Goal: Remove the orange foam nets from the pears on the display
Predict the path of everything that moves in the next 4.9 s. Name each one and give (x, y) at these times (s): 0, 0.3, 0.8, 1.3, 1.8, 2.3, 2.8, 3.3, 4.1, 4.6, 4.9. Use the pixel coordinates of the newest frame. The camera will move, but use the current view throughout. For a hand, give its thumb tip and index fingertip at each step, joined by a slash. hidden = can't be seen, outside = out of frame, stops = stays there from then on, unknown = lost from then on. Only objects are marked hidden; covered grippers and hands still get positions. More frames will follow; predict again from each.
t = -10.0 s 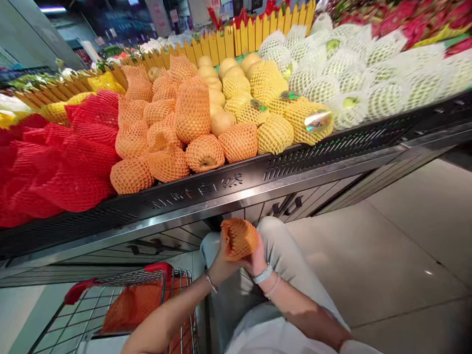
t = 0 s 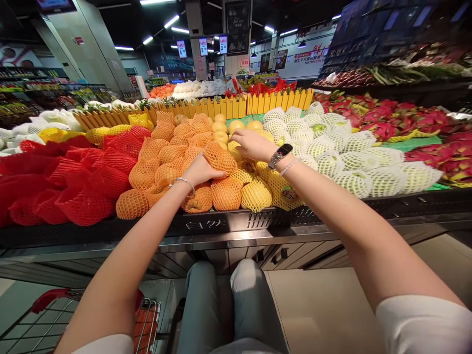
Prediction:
pear in orange foam net: (221, 159) (215, 159) (215, 159) (225, 162) (221, 165) (215, 171) (217, 170) stops
orange foam net: hidden hidden hidden hidden hidden hidden hidden hidden (91, 350) outside (136, 279)
left hand: (227, 173)/(226, 158) (220, 176)/(221, 157) (218, 175)/(219, 157) (220, 179)/(219, 154) (218, 183)/(215, 153) (206, 178)/(208, 165) (207, 167)/(212, 151) (132, 204)/(129, 171) outside/(72, 353) (52, 314)/(43, 327) (115, 278)/(121, 272)
right hand: (238, 149)/(233, 141) (221, 158)/(213, 152) unknown

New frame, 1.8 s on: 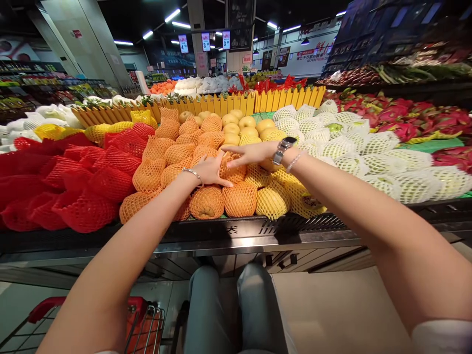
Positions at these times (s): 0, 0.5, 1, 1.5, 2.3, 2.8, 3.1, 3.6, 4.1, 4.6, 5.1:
pear in orange foam net: (233, 167) (226, 174) (229, 172) stops
orange foam net: hidden hidden hidden hidden outside outside (144, 298) (210, 278) (215, 273) (222, 273) (217, 282)
left hand: (231, 187)/(226, 154) (217, 182)/(219, 167) (220, 170)/(224, 152) (141, 215)/(138, 176) outside (48, 334)/(38, 349) (121, 299)/(127, 290) (191, 274)/(193, 266) (191, 271)/(190, 264) (195, 274)/(199, 276) (196, 278)/(202, 269)
right hand: (226, 165)/(221, 150) (230, 183)/(233, 170) (230, 173)/(226, 156) (254, 172)/(249, 151) (199, 264)/(187, 248) (184, 290)/(173, 284) (190, 299)/(188, 277) (233, 281)/(234, 275) (233, 275)/(238, 272) (245, 279)/(245, 280) (231, 284)/(227, 275)

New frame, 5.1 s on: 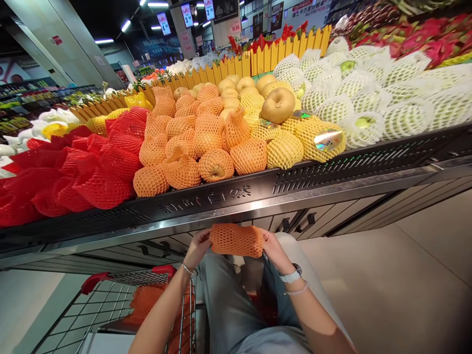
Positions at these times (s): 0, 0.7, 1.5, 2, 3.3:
orange foam net: (236, 240) (238, 241) (234, 252) (247, 240) (244, 243)
left hand: (216, 238)/(220, 232) (230, 259)/(225, 225) (238, 269)/(238, 238) (238, 260)/(236, 246) (239, 264)/(234, 251)
right hand: (249, 239)/(245, 233) (249, 241)/(244, 229) (238, 251)/(234, 245) (249, 240)/(241, 232) (250, 236)/(240, 233)

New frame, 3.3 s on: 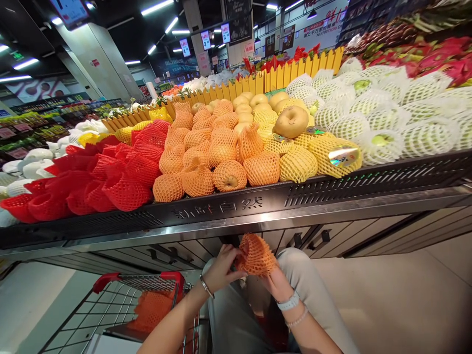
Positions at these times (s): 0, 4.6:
orange foam net: (255, 255) (266, 272)
left hand: (250, 276)/(244, 262) (250, 275)/(243, 239)
right hand: (261, 247)/(251, 244) (258, 257)/(248, 251)

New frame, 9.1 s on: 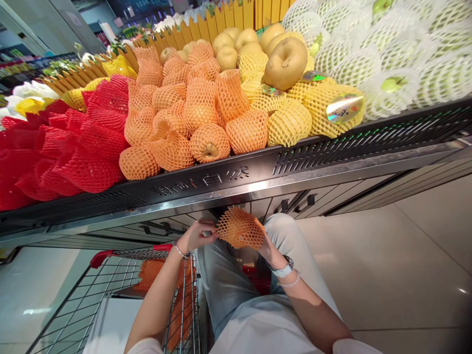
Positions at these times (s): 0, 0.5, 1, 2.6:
orange foam net: (240, 228) (250, 234) (247, 243) (236, 235)
yellow-green pear: (244, 231) (247, 237) (246, 246) (231, 237)
left hand: (221, 235)/(214, 241) (231, 230)/(238, 232) (233, 233)/(237, 237) (227, 228)/(228, 217)
right hand: (259, 237)/(246, 221) (254, 229)/(243, 221) (256, 245)/(240, 234) (242, 229)/(233, 230)

